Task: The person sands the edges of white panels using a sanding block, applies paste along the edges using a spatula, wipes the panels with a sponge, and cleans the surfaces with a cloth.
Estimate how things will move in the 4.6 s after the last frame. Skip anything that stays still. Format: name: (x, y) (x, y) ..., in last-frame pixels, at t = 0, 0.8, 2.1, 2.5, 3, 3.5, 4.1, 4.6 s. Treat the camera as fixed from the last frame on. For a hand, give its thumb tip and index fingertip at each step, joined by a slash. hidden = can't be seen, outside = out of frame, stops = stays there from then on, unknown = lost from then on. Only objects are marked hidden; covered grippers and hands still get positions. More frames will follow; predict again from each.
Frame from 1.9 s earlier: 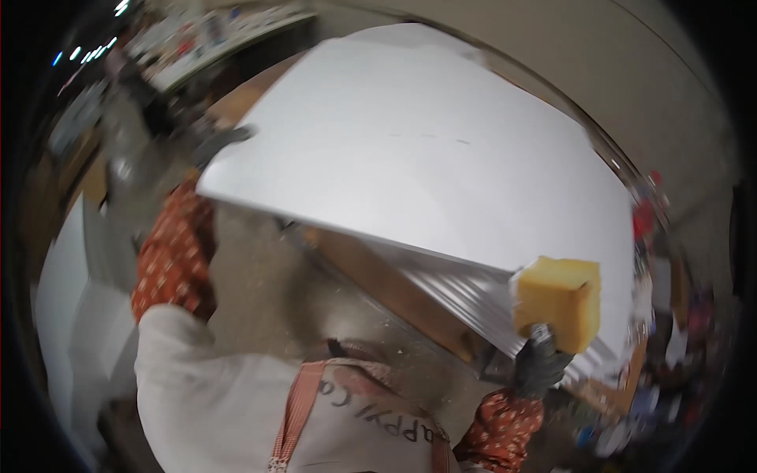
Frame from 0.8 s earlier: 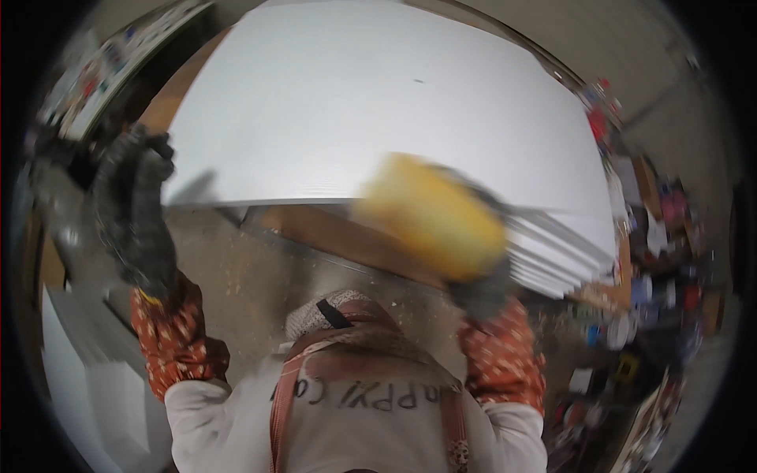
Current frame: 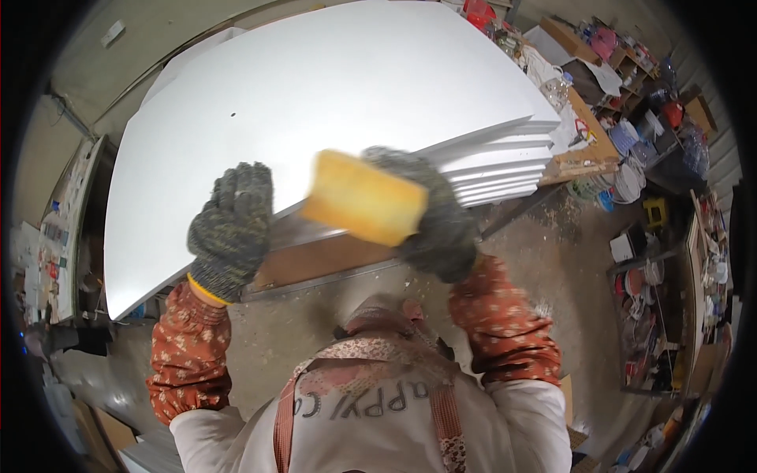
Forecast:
large white panel: (296, 118) (330, 127) (328, 224) (260, 205) (254, 284) (387, 186) (476, 118) (462, 129)
yellow sponge: (364, 199) (553, 212) (510, 57) (257, 293) (554, 223) (570, 153) (567, 151) (517, 192)
left hand: (250, 212)/(258, 170) (250, 216)/(253, 169) (225, 345)/(204, 317) (199, 306)/(188, 272) (222, 322)/(206, 282) (217, 361)/(182, 334) (481, 189)/(490, 134) (443, 217)/(461, 172)
right hand: (366, 210)/(363, 184) (534, 242)/(560, 219) (528, 72)/(500, 60) (298, 348)/(260, 294) (470, 265)/(469, 220) (548, 191)/(560, 159) (565, 179)/(573, 160) (512, 215)/(517, 203)

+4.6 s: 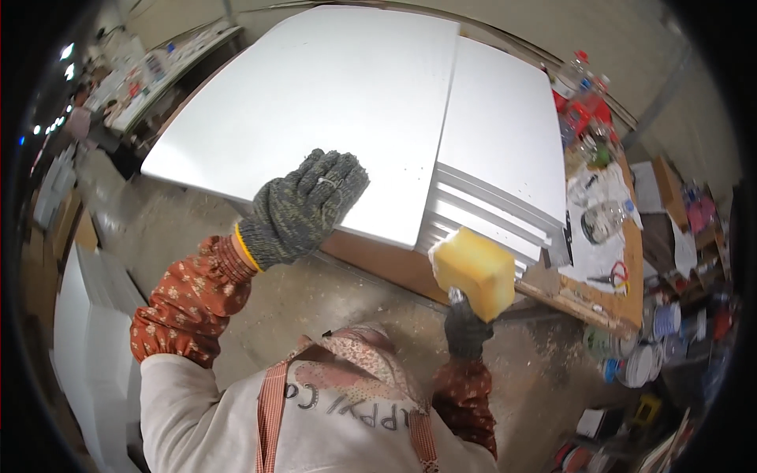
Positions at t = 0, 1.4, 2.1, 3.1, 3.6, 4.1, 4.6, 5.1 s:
large white panel: (325, 112) (351, 86) (429, 94) (415, 92) (249, 109) (309, 99) (304, 110) (199, 129)
yellow sponge: (475, 271) (614, 186) (547, 201) (547, 201) hidden hidden hidden hidden
white cloth: (607, 183) (607, 183) (607, 183) (659, 169) (368, 38) (163, 210) (169, 189) (173, 63)
left hand: (328, 200)/(361, 172) (173, 197)/(166, 157) (274, 155)/(297, 122) (272, 179)/(283, 130) (412, 60)/(349, 24) (134, 177)/(161, 156) (132, 180)/(140, 168) (128, 110)/(121, 89)
right hand: (450, 285)/(460, 276) (600, 201)/(629, 201) (579, 261)/(594, 254) (675, 181)/(683, 176) (435, 75)/(425, 22) (452, 72)/(452, 62) (458, 73)/(460, 63) (271, 27)/(274, 18)

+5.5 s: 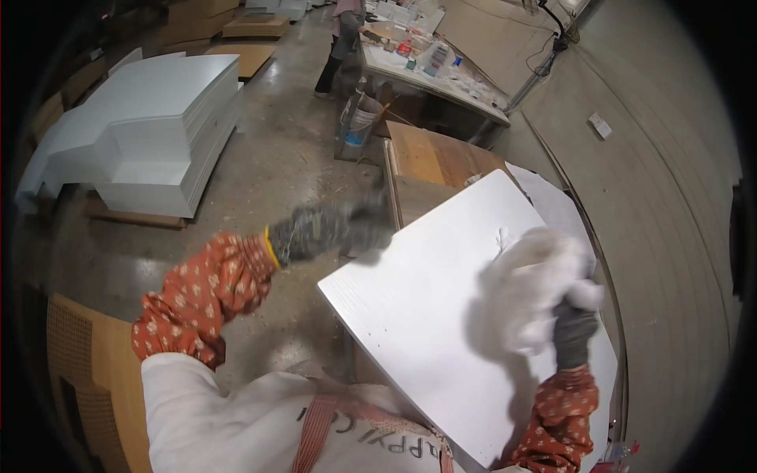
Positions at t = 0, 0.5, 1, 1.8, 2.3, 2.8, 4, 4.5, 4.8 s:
large white panel: (461, 307) (430, 295) (467, 276) (453, 280) (485, 316) (466, 341) (463, 356) (545, 362) (568, 392)
white cloth: (535, 284) (467, 175) (579, 283) (496, 192) (588, 315) (600, 358) (602, 420) outside outside
left hand: (370, 260)/(392, 213) (341, 304)/(348, 295) (351, 285)/(360, 285) (359, 293)/(369, 288) (313, 220)/(324, 216) (288, 152)/(304, 136) (287, 138)/(300, 130) (427, 231)/(408, 231) (453, 304)/(481, 310)
right hand: (540, 293)/(571, 237) (454, 175)/(460, 163) (579, 275)/(588, 275) (489, 174)/(496, 177) (594, 298)/(598, 301) (604, 346)/(608, 349) (604, 398)/(605, 402) (599, 467)/(607, 462) outside

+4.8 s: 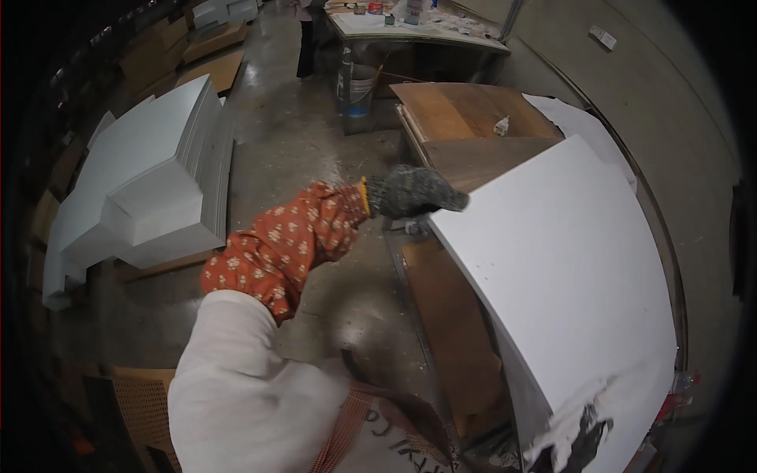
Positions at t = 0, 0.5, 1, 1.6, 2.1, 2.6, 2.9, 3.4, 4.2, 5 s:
large white panel: (568, 278) (591, 283) (622, 272) (612, 303) (604, 285) (636, 242) (640, 227) (603, 204) (595, 215) (587, 239)
white cloth: (585, 420) (453, 180) (518, 242) (636, 429) hidden (524, 262) (466, 174) (453, 180) (442, 273) (451, 371)
left hand: (432, 204)/(457, 203) (454, 227)/(469, 213) (461, 196)/(478, 185) (398, 118)/(417, 123) (407, 157)/(410, 136) (476, 324)/(496, 289) (472, 239)/(472, 225) (438, 157)/(443, 153) (467, 183)/(451, 173) (446, 320)/(444, 321)
right hand: (562, 415)/(589, 392) (452, 254)/(464, 197) (541, 330)/(570, 292) (626, 470)/(645, 463) unknown

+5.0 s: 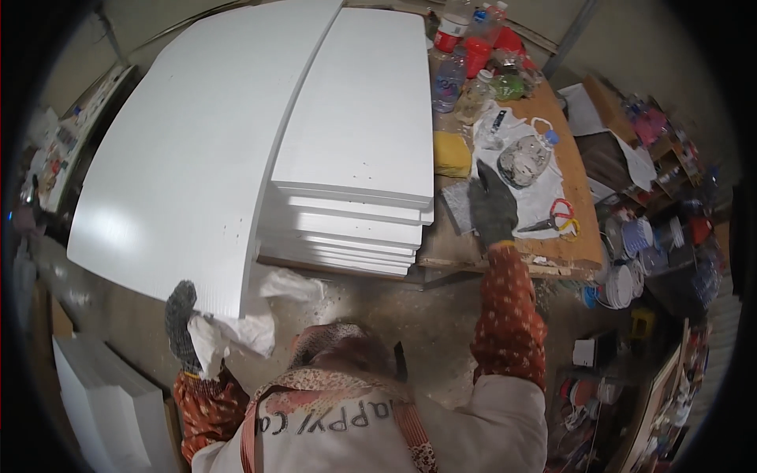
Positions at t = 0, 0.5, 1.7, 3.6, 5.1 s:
large white panel: (195, 154) (204, 171) (205, 177) (201, 148) (83, 109)
yellow sponge: (451, 154) (461, 127) (359, 291) (506, 174) (506, 174)
white cloth: (240, 323) (257, 313) (259, 326) (324, 346) (170, 305)
left hand: (189, 315)/(192, 314) (215, 298)/(211, 267) (241, 294)/(233, 259) (289, 364)/(288, 323) unknown
right hand: (474, 182)/(479, 164) (455, 136)/(466, 117) (404, 289)/(386, 302) (334, 353)/(327, 334) (172, 270)/(158, 251)

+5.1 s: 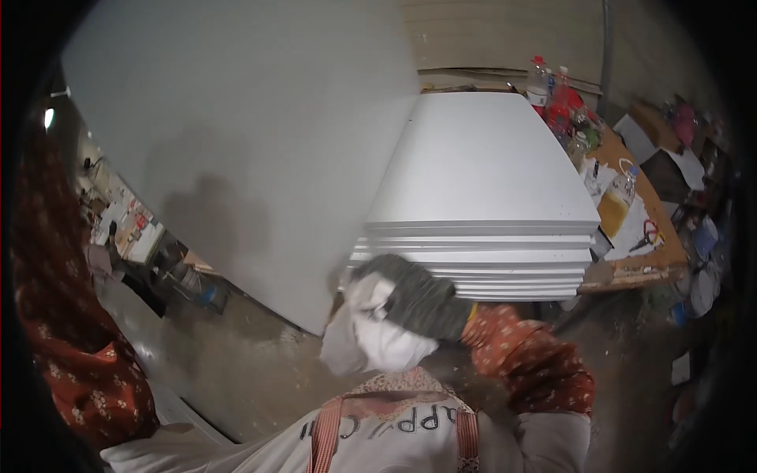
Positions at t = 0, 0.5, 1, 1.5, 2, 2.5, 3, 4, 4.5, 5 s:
large white panel: (237, 142) (262, 113) (369, 210) (385, 199) (420, 171) (420, 171) (429, 171) (426, 199) (436, 195) (411, 212)
white cloth: (373, 331) (448, 130) (422, 324) (390, 291) (376, 218) (244, 210) (335, 207) (325, 241) (326, 235) (240, 256)
gray sanding block: (601, 244) (601, 244) (601, 244) (601, 244) (601, 244) (601, 244) (594, 239) (571, 226) (518, 232) (473, 236)
right hand: (380, 296)/(370, 275) (494, 47)/(497, 16) (425, 307)/(435, 261) (395, 287)/(397, 248) (358, 241)/(378, 212) (612, 225)/(614, 213) (601, 251)/(603, 225) (541, 260)/(549, 236) (524, 248)/(541, 218) (486, 258)/(483, 228)

